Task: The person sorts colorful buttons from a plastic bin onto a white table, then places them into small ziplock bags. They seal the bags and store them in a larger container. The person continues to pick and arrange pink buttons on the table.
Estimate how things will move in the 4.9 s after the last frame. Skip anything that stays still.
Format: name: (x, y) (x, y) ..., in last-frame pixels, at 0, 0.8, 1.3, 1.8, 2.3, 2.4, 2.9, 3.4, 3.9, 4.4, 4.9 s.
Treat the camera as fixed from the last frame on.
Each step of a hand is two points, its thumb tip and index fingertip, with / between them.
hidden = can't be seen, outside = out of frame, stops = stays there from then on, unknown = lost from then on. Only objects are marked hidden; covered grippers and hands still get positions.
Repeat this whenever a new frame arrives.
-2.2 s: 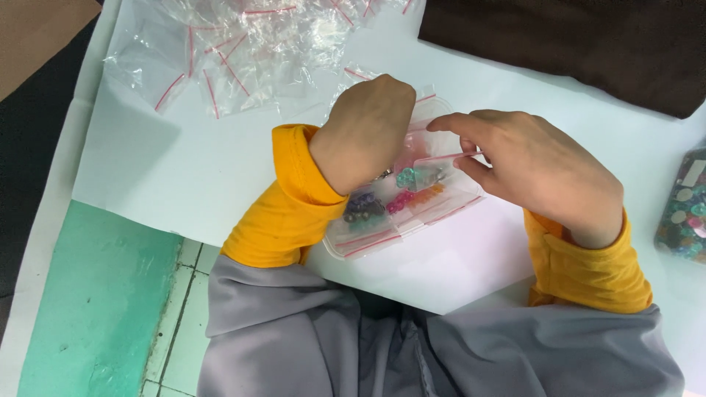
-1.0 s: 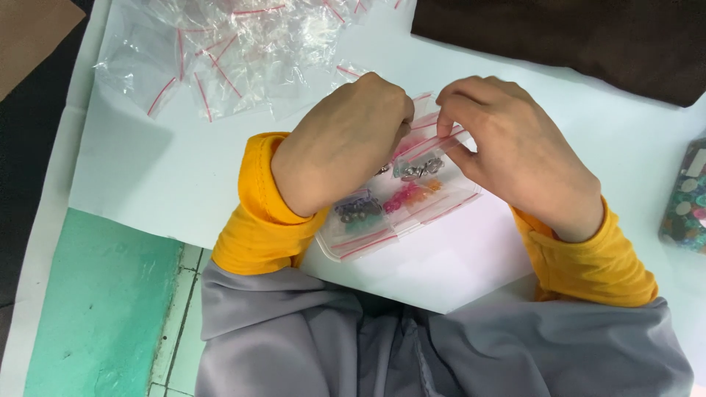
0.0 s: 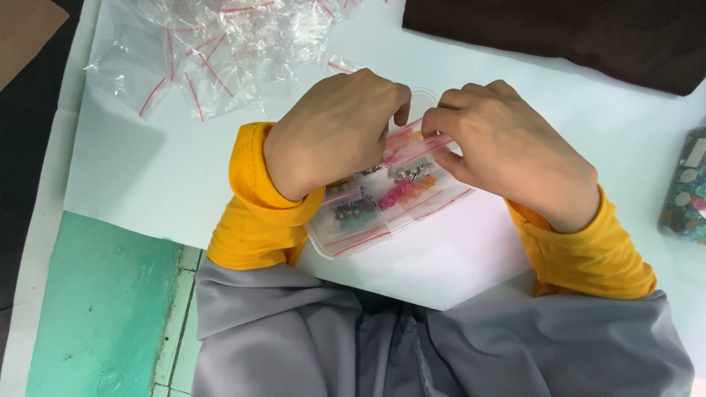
ziplock bag of pink and orange buttons: (411, 196) (411, 196) (411, 196) (412, 200) (417, 193) (414, 192) (419, 188) stops
left hand: (363, 133)/(393, 127) (381, 146)/(388, 107) (390, 142)/(398, 142) (382, 135)/(395, 150) (388, 136)/(402, 147) (382, 137)/(400, 149) (387, 139)/(401, 149) (391, 136)/(404, 138) (384, 142)/(400, 143) (385, 137)/(400, 143) (386, 135)/(402, 147)
right hand: (440, 145)/(432, 141) (431, 127)/(425, 125) (467, 185)/(469, 149) (453, 178)/(460, 199) (452, 175)/(463, 194) (435, 182)/(459, 203) (438, 181)/(470, 202) (462, 181)/(442, 200) (485, 180)/(463, 201) (461, 214)/(436, 180) (460, 214)/(446, 172)

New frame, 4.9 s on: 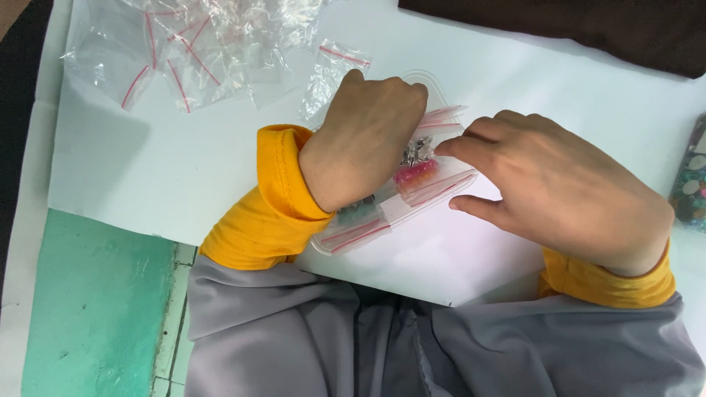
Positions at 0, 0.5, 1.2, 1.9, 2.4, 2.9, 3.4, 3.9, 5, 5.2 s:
ziplock bag of purple buttons: hidden (350, 199) (350, 199) (350, 199) (336, 194) (337, 194) (335, 200) stops
left hand: (380, 124)/(397, 136) (327, 125)/(343, 137) (339, 130)/(353, 142) (313, 196)/(288, 146) (324, 209)/(306, 159) (321, 161)/(293, 155) (292, 162)/(288, 166) (295, 166)/(290, 165) (294, 163)/(297, 152) (294, 165)/(296, 152)
right hand: (458, 206)/(444, 163) (420, 147)/(418, 120) (410, 119)/(417, 132) (373, 197)/(367, 161) (368, 208)/(353, 200) (359, 203)/(377, 210) (360, 204)/(378, 209) (350, 202)/(343, 197) (354, 198)/(338, 192) (350, 201)/(342, 197)

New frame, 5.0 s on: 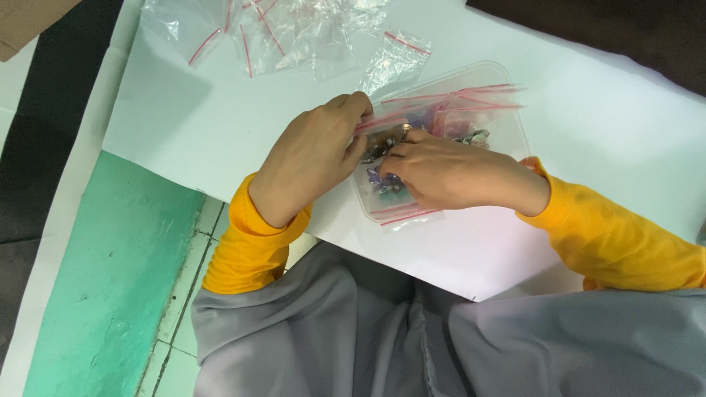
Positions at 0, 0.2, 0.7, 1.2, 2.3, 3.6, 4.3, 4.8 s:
clear plastic container of bagged buttons: (439, 144) (439, 144) (439, 144) (439, 144) (439, 144) (377, 123) (310, 100) (299, 92)
ziplock bag of silver buttons: (472, 132) (472, 132) (472, 132) (472, 132) (472, 132) (415, 105) (340, 77) (337, 74)
ziplock bag of pink and orange buttons: hidden hidden hidden hidden hidden (424, 131) (355, 100) (354, 96)
ziplock bag of purple buttons: (385, 180) (382, 179) (383, 182) hidden hidden (353, 162) (302, 150) (299, 146)
ziplock bag of brown buttons: (379, 138) (381, 139) (378, 132) (383, 131) (381, 141) (328, 137) (274, 133) (271, 133)
left hand: (359, 133)/(362, 123) (359, 135)/(362, 123) (363, 143)/(364, 122) (358, 155)/(364, 120) (371, 160)/(368, 119) (363, 205)/(301, 164) (334, 191)/(276, 180) (427, 165)/(426, 141)
right hand: (405, 178)/(386, 172) (401, 179)/(390, 178) (396, 184)/(380, 165) (389, 182)/(400, 189) (381, 184)/(416, 202) (525, 101)/(450, 84) (412, 74)/(373, 47) (466, 150)/(459, 137)

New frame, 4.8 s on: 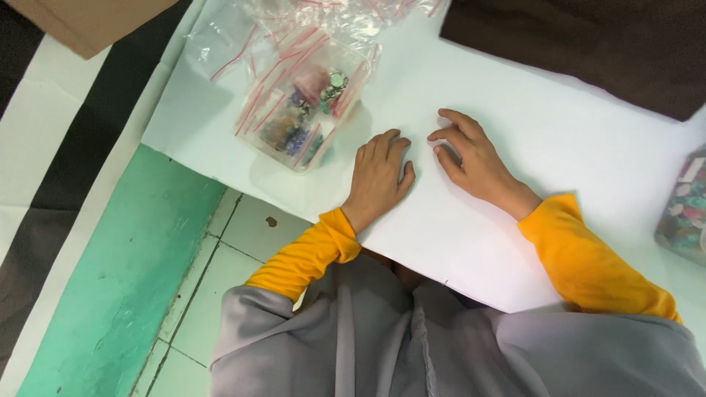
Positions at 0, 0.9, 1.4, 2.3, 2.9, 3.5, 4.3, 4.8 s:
left hand: (407, 163)/(406, 143) outside (668, 216)/outside outside outside outside outside outside
right hand: (438, 148)/(433, 138) outside (692, 237)/outside outside outside outside outside outside

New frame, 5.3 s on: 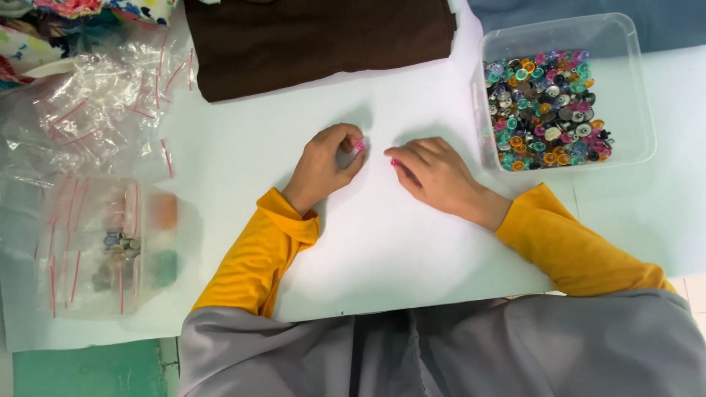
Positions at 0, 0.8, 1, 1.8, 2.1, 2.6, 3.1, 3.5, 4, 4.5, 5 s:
pink button: (360, 147) (372, 122) stops
pink button: (394, 162) (403, 117) stops
pink button: hidden hidden hidden hidden hidden hidden (550, 51) (409, 103) (298, 132) (300, 129) (302, 127)
pink button: hidden hidden hidden hidden hidden (568, 68) hidden hidden hidden (341, 119) (340, 126)
left hand: (364, 152)/(360, 141) (376, 128)/(372, 117) (381, 131)/(370, 114) (503, 116)/(512, 107) (478, 126)/(501, 109) (515, 76)/(526, 66) (551, 71)/(549, 59) (409, 106)/(409, 98) (298, 137)/(301, 130) (299, 130)/(304, 126) (301, 129)/(304, 128)
right hand: (395, 164)/(387, 154) (402, 122)/(396, 110) (403, 131)/(397, 107) (564, 92)/(548, 62) (557, 91)/(547, 78) (569, 68)/(567, 63) (562, 62)/(565, 60) (411, 197)/(398, 201) (338, 139)/(343, 136) (332, 120)/(337, 115) (331, 128)/(332, 120)

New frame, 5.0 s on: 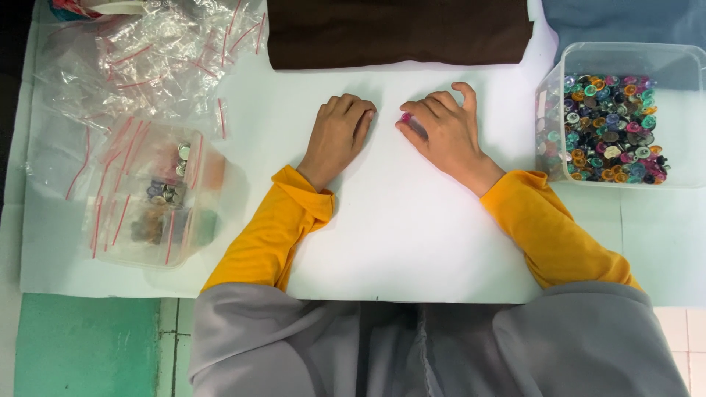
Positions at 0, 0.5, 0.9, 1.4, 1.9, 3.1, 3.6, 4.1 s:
pink button: hidden hidden hidden hidden hidden (629, 97) (589, 113) (591, 113)
left hand: (370, 113)/(372, 113) (396, 131)/(399, 114) (589, 141)/(603, 120) (567, 135)/(576, 130) (559, 98)/(573, 101) (614, 106)/(626, 98) (580, 114)/(583, 107) (584, 114)/(585, 108)
right hand: (400, 117)/(404, 109) (455, 151)/(460, 145) (589, 146)/(597, 114) (592, 152)/(592, 129) (650, 108)/(634, 85) (674, 101)/(670, 83) (632, 136)/(625, 115) (627, 131)/(625, 118)

